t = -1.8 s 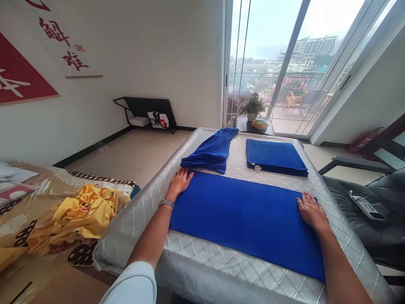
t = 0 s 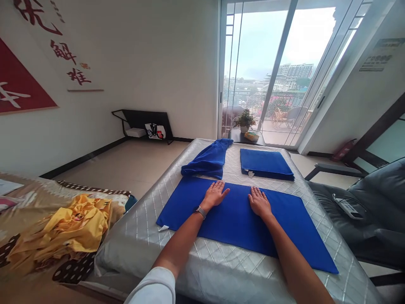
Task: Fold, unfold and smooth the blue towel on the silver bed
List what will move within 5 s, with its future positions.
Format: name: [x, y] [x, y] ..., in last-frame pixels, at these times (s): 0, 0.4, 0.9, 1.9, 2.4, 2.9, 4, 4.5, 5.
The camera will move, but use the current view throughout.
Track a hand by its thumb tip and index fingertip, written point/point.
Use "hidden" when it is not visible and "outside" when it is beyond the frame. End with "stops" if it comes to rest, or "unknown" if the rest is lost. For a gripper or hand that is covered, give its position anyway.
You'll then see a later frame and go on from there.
left hand: [228, 190]/[225, 183] [193, 182]/[189, 177] [192, 181]/[188, 176] [202, 201]/[200, 190] [186, 203]/[181, 193] [234, 234]/[235, 214] [180, 218]/[173, 203] [239, 235]/[238, 215] [195, 223]/[193, 206]
right hand: [250, 196]/[252, 188] [293, 203]/[297, 198] [293, 201]/[297, 197] [270, 211]/[273, 201] [289, 219]/[294, 210] [240, 230]/[244, 216] [307, 250]/[307, 236] [234, 229]/[235, 216] [286, 244]/[291, 230]

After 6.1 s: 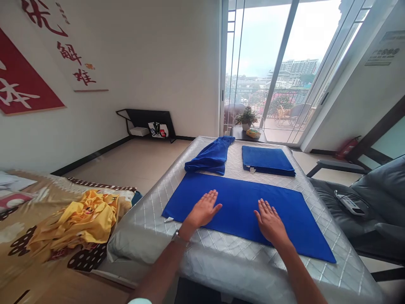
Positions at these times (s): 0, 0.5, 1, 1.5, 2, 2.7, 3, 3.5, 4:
left hand: [219, 205]/[216, 193] [240, 211]/[236, 197] [187, 198]/[182, 188] [189, 196]/[184, 187] [241, 189]/[237, 181] [231, 185]/[227, 178] [204, 179]/[200, 173] [195, 178]/[190, 173] [195, 177]/[191, 172]
right hand: [257, 212]/[259, 202] [242, 207]/[245, 197] [296, 221]/[302, 211] [295, 218]/[300, 209] [244, 188]/[246, 182] [249, 191]/[252, 184] [287, 197]/[290, 191] [291, 198]/[296, 192] [290, 196]/[295, 192]

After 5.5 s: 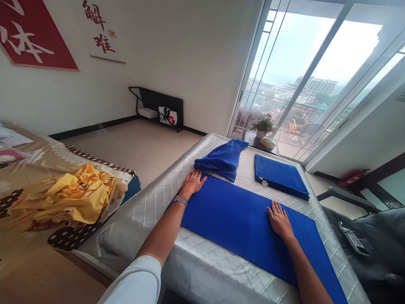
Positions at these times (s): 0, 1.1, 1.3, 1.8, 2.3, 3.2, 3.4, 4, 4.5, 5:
right hand: [269, 210]/[272, 202] [271, 217]/[274, 207] [246, 211]/[251, 202] [280, 228]/[288, 221] [301, 237]/[308, 230] [296, 257]/[303, 245] [322, 271]/[329, 262] [246, 247]/[253, 230] [305, 275]/[312, 262] [317, 279]/[324, 267]

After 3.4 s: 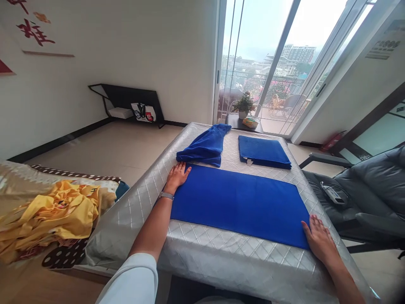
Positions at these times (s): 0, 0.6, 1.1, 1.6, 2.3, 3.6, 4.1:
right hand: [304, 226]/[311, 217] [237, 222]/[242, 207] [290, 232]/[297, 220] [299, 233]/[306, 222] [237, 216]/[241, 200] [236, 201]/[240, 190] [279, 207]/[285, 198]

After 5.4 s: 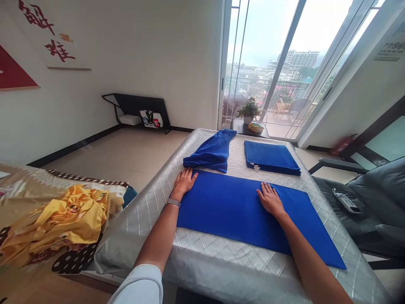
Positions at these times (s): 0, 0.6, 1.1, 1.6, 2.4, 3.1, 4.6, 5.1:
right hand: [258, 191]/[261, 183] [297, 197]/[301, 192] [293, 196]/[294, 189] [243, 190]/[245, 182] [294, 196]/[298, 190] [276, 189]/[277, 185] [294, 194]/[291, 188] [266, 183]/[261, 174]

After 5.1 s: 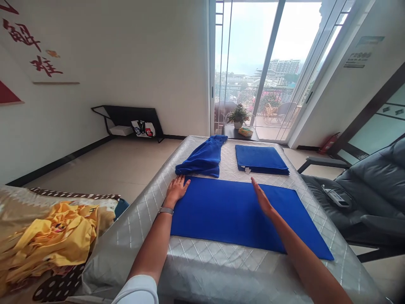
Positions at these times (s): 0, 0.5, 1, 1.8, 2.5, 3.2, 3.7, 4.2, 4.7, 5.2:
right hand: [256, 184]/[251, 176] [256, 176]/[250, 169] [296, 182]/[288, 175] [304, 184]/[295, 175] [284, 181]/[276, 174] [310, 187]/[301, 177] [258, 186]/[254, 178] [322, 197]/[317, 190] [296, 195]/[289, 184] [255, 200]/[254, 189]

